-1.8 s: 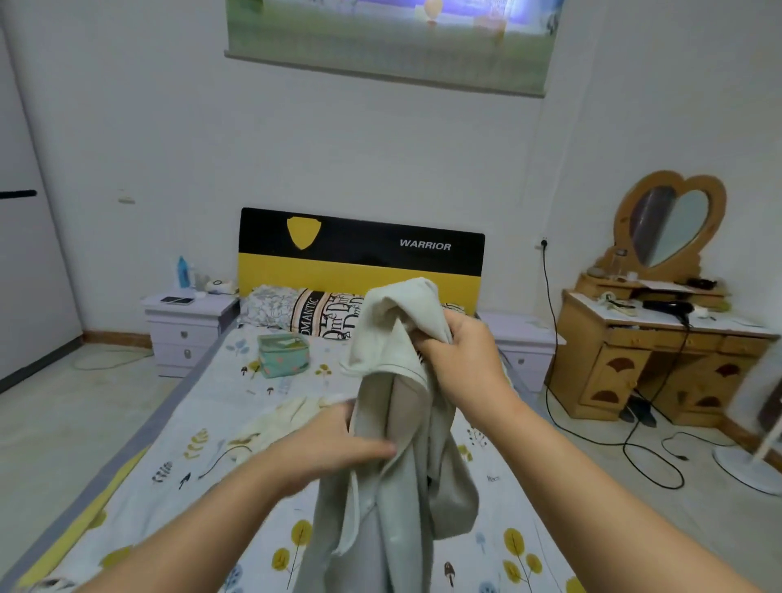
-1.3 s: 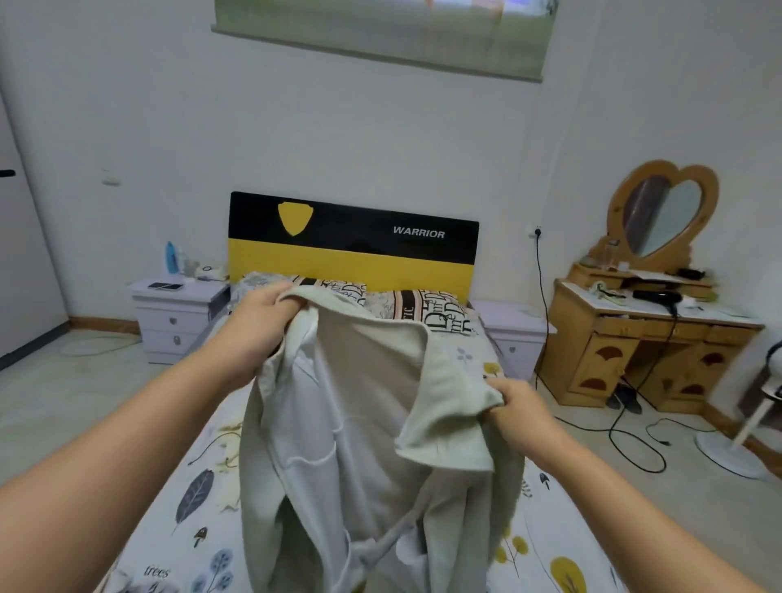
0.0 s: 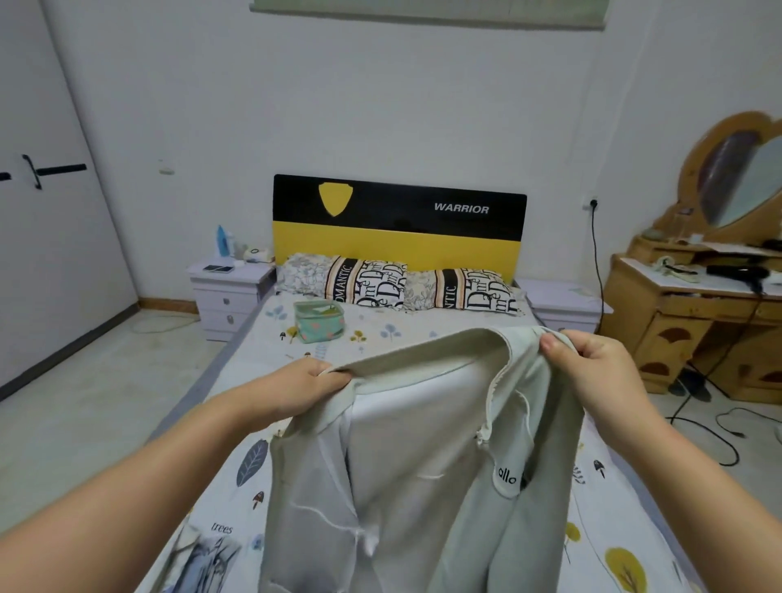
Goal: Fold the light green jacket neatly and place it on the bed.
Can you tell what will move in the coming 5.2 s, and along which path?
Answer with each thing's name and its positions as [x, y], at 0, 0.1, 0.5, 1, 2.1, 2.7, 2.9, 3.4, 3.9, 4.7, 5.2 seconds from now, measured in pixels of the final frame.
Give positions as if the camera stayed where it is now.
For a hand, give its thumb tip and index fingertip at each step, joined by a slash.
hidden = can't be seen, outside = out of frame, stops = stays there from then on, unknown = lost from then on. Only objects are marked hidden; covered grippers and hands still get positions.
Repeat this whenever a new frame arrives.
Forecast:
light green zip jacket: [422, 477] [429, 479] [433, 477] [442, 484] [475, 497] [423, 570] [412, 558] [408, 576] [408, 567] [401, 592] outside
left hand: [349, 373]/[328, 387] [350, 376]/[328, 387] [332, 359]/[336, 383] [341, 374]/[352, 382] [377, 303]/[364, 318] [381, 459]/[368, 478] [387, 453]/[375, 471] [365, 463]/[364, 469] [388, 531]/[380, 500] outside outside
right hand: [537, 335]/[531, 357] [539, 336]/[539, 362] [547, 343]/[551, 370] [544, 350]/[555, 384] [590, 320]/[598, 357] [469, 475]/[477, 490] [467, 465]/[472, 482] [458, 464]/[460, 475] [422, 529]/[437, 500] outside outside

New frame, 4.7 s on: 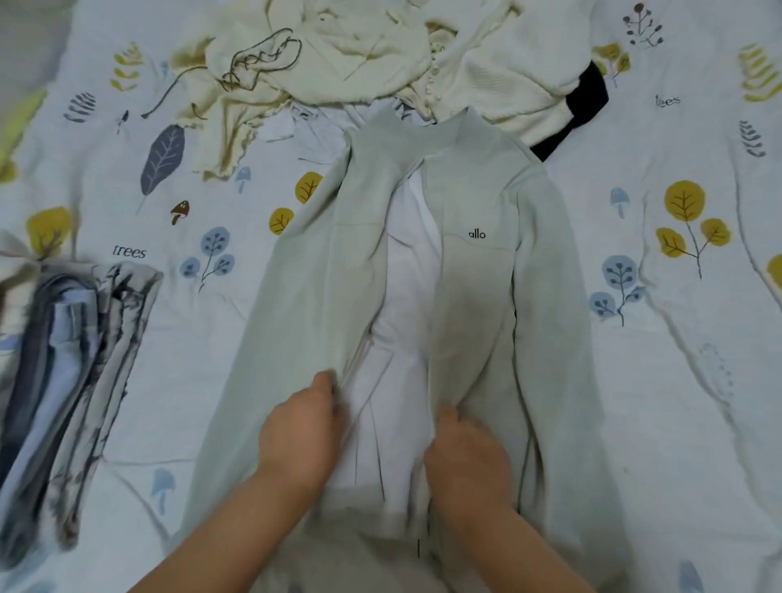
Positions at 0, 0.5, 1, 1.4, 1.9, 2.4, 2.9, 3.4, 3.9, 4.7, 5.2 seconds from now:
light green zip jacket: [409, 324] [424, 334] [424, 335] [411, 351] [414, 356] [419, 351] [417, 372] [409, 400] [410, 400] [413, 396] [415, 384]
left hand: [340, 392]/[332, 383] [393, 470]/[382, 430] [403, 513]/[363, 452] [245, 492]/[257, 472] [402, 510]/[421, 539] [395, 531]/[368, 555] [394, 556]/[381, 549] [405, 564]/[412, 560] [417, 572]/[424, 556] [420, 569]/[429, 559] [422, 557]/[423, 563]
right hand: [441, 427]/[439, 410] [464, 475]/[459, 476] [478, 480]/[474, 498] [487, 492]/[479, 496] [410, 522]/[403, 517] [425, 543]/[432, 577] [425, 585]/[421, 569] outside/[410, 570] outside/[420, 557] [418, 569]/[420, 549] [416, 571]/[420, 565]

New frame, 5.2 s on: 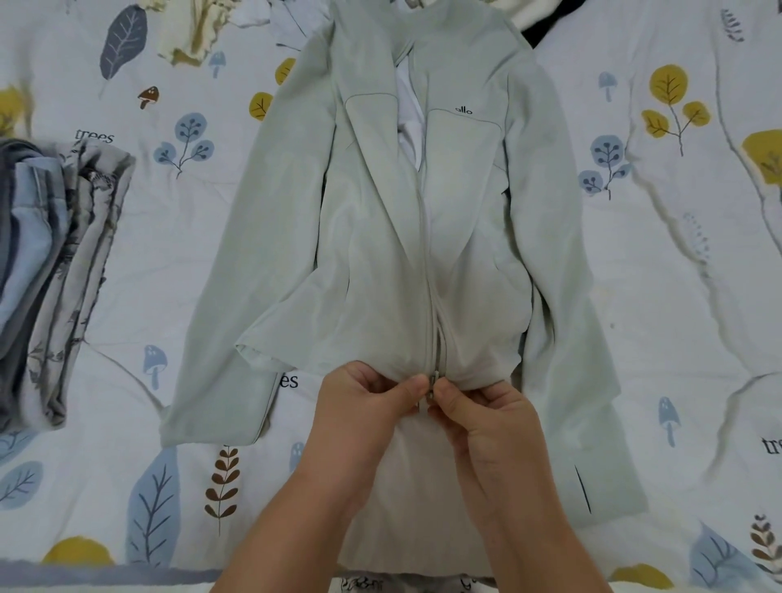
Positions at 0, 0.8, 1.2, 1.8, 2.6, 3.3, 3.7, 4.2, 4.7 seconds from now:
light green zip jacket: [418, 205] [407, 209] [402, 218] [414, 236] [413, 228] [420, 167] [421, 146] [415, 183] [418, 168]
left hand: [427, 380]/[429, 383] [422, 400]/[420, 399] [385, 375]/[347, 387] [421, 357]/[407, 364] [421, 206]/[387, 208] [419, 121]/[403, 128] [435, 29]/[421, 46] [358, 59]/[331, 51] [244, 62]/[238, 74]
right hand: [423, 384]/[428, 371] [440, 375]/[448, 395] [430, 291]/[432, 305] [462, 152]/[456, 161] [472, 41]/[463, 48] outside outside [488, 40]/[511, 32] [578, 43]/[582, 63]

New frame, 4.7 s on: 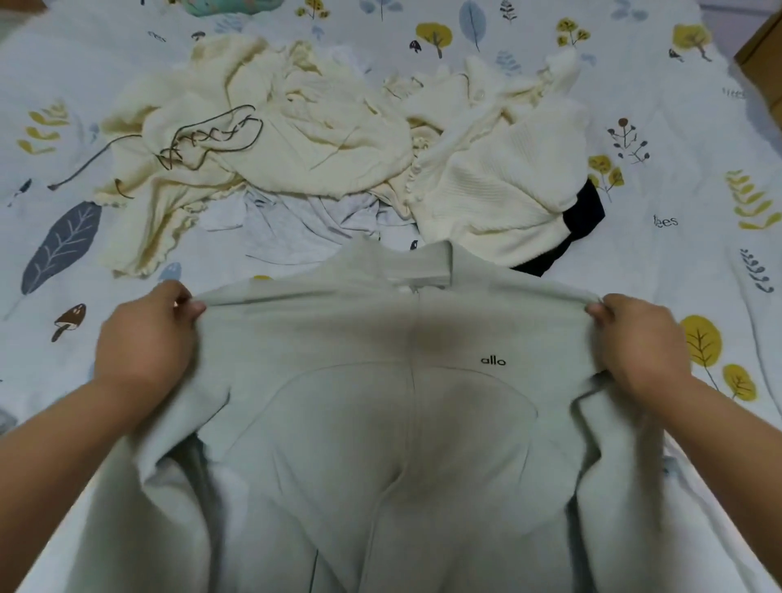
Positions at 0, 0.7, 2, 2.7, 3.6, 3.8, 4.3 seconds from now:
light green zip jacket: [397, 452] [398, 441] [389, 441] [393, 522] outside outside outside
left hand: [191, 298]/[183, 307] [376, 277]/[370, 272] [343, 359]/[323, 311] outside outside outside outside/[96, 585]
right hand: [595, 300]/[602, 328] [437, 265]/[431, 266] [413, 379]/[432, 327] outside outside outside outside

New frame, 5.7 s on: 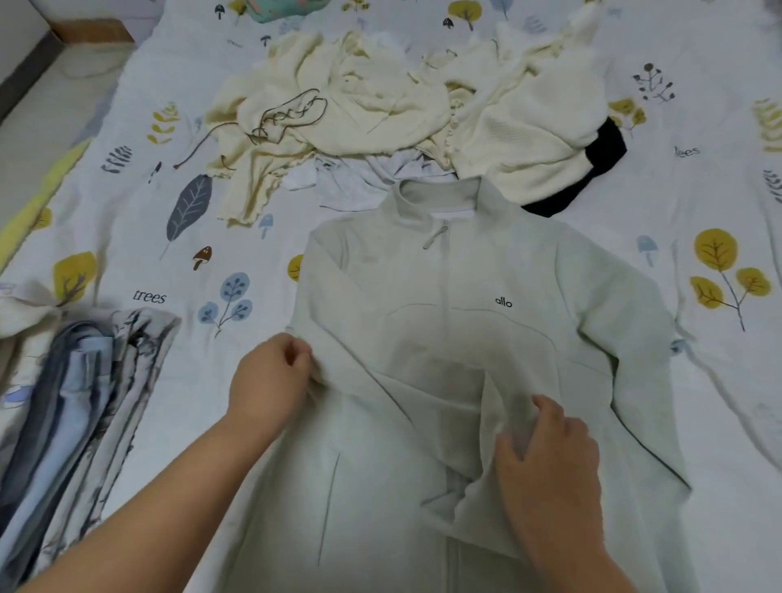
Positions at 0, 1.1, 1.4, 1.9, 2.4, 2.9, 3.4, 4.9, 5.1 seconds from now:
light green zip jacket: [446, 403] [441, 401] [443, 400] [446, 406] [476, 417] [450, 401] [446, 406] [438, 402] [435, 406]
left hand: [299, 347]/[305, 354] [339, 271]/[339, 268] [444, 363]/[438, 315] [500, 418]/[522, 361] [626, 405]/[604, 442] [462, 375]/[452, 378] [469, 450]/[459, 459] [308, 475]/[278, 497] [284, 508]/[279, 471]
right hand: [499, 425]/[529, 398] [568, 475]/[568, 475] [497, 453]/[528, 400] [646, 471]/[678, 473] outside [516, 483]/[551, 419] [478, 537]/[512, 533] [615, 372]/[611, 348] [535, 430]/[548, 381]

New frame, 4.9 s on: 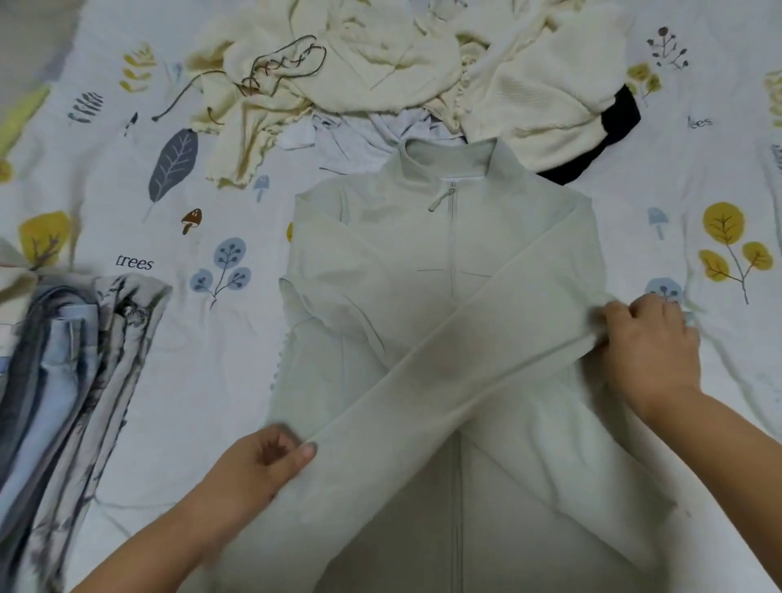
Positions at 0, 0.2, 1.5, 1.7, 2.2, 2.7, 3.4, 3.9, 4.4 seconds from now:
light green zip jacket: [452, 373] [448, 377] [457, 387] [467, 378] [460, 278] [465, 257] [451, 253] [451, 257] [448, 279]
left hand: [320, 448]/[289, 471] [293, 481]/[286, 445] [276, 588]/[328, 545] [274, 480]/[323, 473] [328, 217]/[324, 208] [311, 190]/[306, 168] [291, 202]/[297, 211] [307, 279]/[304, 303] [315, 256]/[290, 269]
right hand: [628, 342]/[623, 319] [549, 400]/[563, 351] outside/[602, 543] [646, 524]/[611, 486] [596, 254]/[597, 250] [613, 200]/[617, 197] [574, 269]/[615, 242] [587, 292]/[600, 309] [580, 306]/[593, 326]

